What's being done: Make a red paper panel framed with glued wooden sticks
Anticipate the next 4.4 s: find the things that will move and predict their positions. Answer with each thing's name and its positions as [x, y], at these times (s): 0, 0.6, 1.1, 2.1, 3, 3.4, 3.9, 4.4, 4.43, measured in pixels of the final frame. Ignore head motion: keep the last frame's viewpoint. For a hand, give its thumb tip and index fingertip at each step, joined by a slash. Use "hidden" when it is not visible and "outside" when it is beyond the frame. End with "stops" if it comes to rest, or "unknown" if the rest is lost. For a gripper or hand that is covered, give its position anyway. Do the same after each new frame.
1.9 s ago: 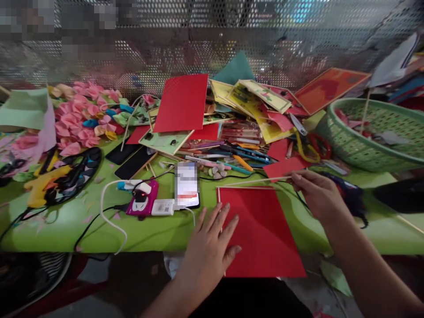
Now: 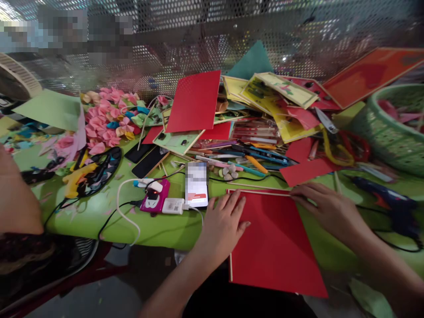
thin wooden stick: [265, 193] [270, 192] [271, 193] [259, 191] [284, 183] [280, 188] [275, 187] [270, 186] [271, 186]
left hand: [248, 220]/[244, 198] [247, 216]/[245, 194] [249, 217]/[244, 195] [245, 216]/[246, 199] [241, 211]/[243, 204] [242, 211]/[243, 202] [245, 214]/[240, 190] [242, 212]/[239, 191] [242, 212]/[240, 191]
right hand: [294, 196]/[291, 195] [289, 183]/[287, 186] [294, 184]/[294, 187] [263, 185]/[263, 189] [269, 184]/[275, 183] [269, 188]/[275, 188] [269, 188]/[273, 187] [303, 184]/[301, 184] [301, 184]/[300, 185]

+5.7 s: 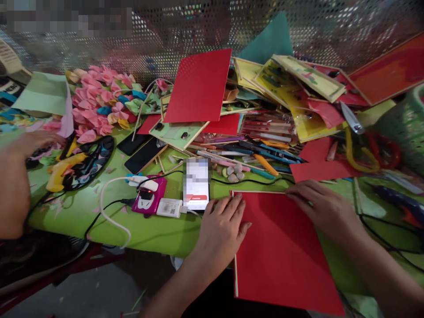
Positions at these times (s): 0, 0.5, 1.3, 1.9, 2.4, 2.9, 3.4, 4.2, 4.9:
thin wooden stick: [268, 192] [273, 192] [272, 190] [279, 190] [256, 198] [253, 193] [271, 207] [275, 204] [254, 184]
orange-handled cutting pliers: [263, 159] [263, 159] [263, 159] [263, 159] [263, 159] [263, 159] [263, 159] [263, 159] [310, 130]
left hand: [249, 221]/[247, 202] [249, 218]/[242, 195] [245, 216]/[242, 195] [242, 214]/[243, 194] [305, 207]/[308, 206] [296, 198]/[298, 200] [322, 228]/[317, 226] [324, 220]/[317, 220] [293, 174]/[297, 178]
right hand: [292, 195]/[285, 195] [301, 191]/[293, 192] [310, 191]/[304, 194] [316, 193]/[315, 198] [334, 206]/[324, 209] [322, 199]/[316, 203] [293, 166]/[284, 161] [279, 154]/[279, 148] [321, 143]/[322, 126]

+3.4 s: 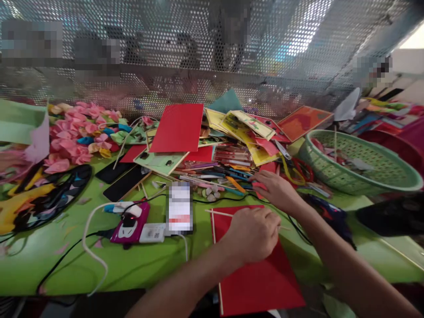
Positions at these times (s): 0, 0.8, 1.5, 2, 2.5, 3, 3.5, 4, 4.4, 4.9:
thin wooden stick: [244, 219] [245, 216] [227, 199] [234, 199] [235, 196] [232, 197] [231, 200] [230, 201] stops
orange-handled cutting pliers: [234, 179] [234, 179] [257, 159] [262, 176] [272, 183] [259, 191] [255, 191] [255, 190] [255, 189] [263, 181]
left hand: [278, 229]/[275, 229] [276, 221]/[273, 223] [250, 188]/[253, 191] [249, 185]/[250, 190] [249, 185]/[250, 189] [249, 187]/[248, 191] [247, 189]/[247, 191] [248, 187]/[247, 188] stops
right hand: [255, 184]/[249, 181] [245, 176]/[244, 171] [263, 167]/[263, 156] [268, 186]/[256, 191] [261, 200]/[254, 189] [253, 204]/[244, 187] [254, 202]/[251, 194] [253, 199]/[249, 194] [252, 196]/[250, 192] [255, 189]/[253, 181]

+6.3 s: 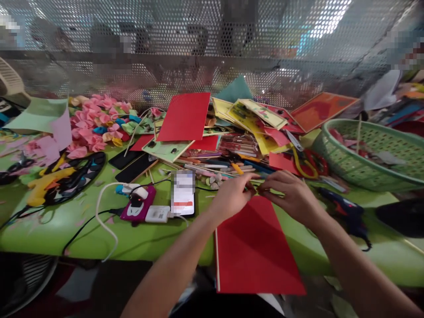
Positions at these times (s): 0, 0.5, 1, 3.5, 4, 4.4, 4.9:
thin wooden stick: [248, 189] [245, 198] [243, 197] [247, 150] [224, 129] [207, 124] [209, 123]
dark blue hot glue gun: [346, 208] [346, 208] [346, 208] hidden [298, 196] [256, 201] [241, 203]
left hand: [251, 191]/[261, 179] [227, 185]/[231, 188] [221, 192]/[224, 197] [228, 171]/[232, 167] [215, 162]/[216, 158] stops
right hand: [261, 190]/[258, 192] [269, 197]/[265, 198] [263, 196]/[260, 199] unknown

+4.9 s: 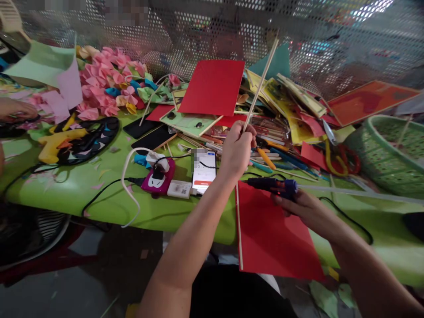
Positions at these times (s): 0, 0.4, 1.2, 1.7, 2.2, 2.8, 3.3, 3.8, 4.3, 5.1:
dark blue hot glue gun: [277, 187] [275, 187] [273, 187] [274, 187] [275, 186] [279, 187] [278, 187] [292, 188] [292, 188] [299, 190]
right hand: [273, 196]/[283, 208] [272, 196]/[282, 207] [270, 195]/[281, 206] [270, 195]/[281, 206] [271, 195]/[283, 207] [274, 195]/[287, 208] [274, 195]/[287, 208] [284, 197]/[304, 213] [284, 196]/[305, 210] [291, 198]/[305, 208]

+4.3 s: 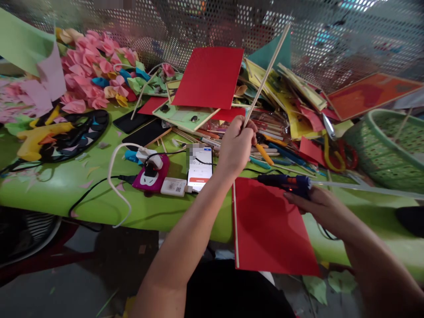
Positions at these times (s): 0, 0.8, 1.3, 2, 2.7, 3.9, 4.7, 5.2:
dark blue hot glue gun: [290, 185] [297, 187] [292, 185] [291, 185] [295, 186] [299, 187] [302, 186] [304, 187]
right hand: [282, 193]/[302, 207] [289, 195]/[302, 204] [284, 193]/[307, 209] [285, 193]/[307, 209] [286, 194]/[307, 210] [291, 194]/[314, 210] [295, 195]/[317, 212] [296, 194]/[320, 212]

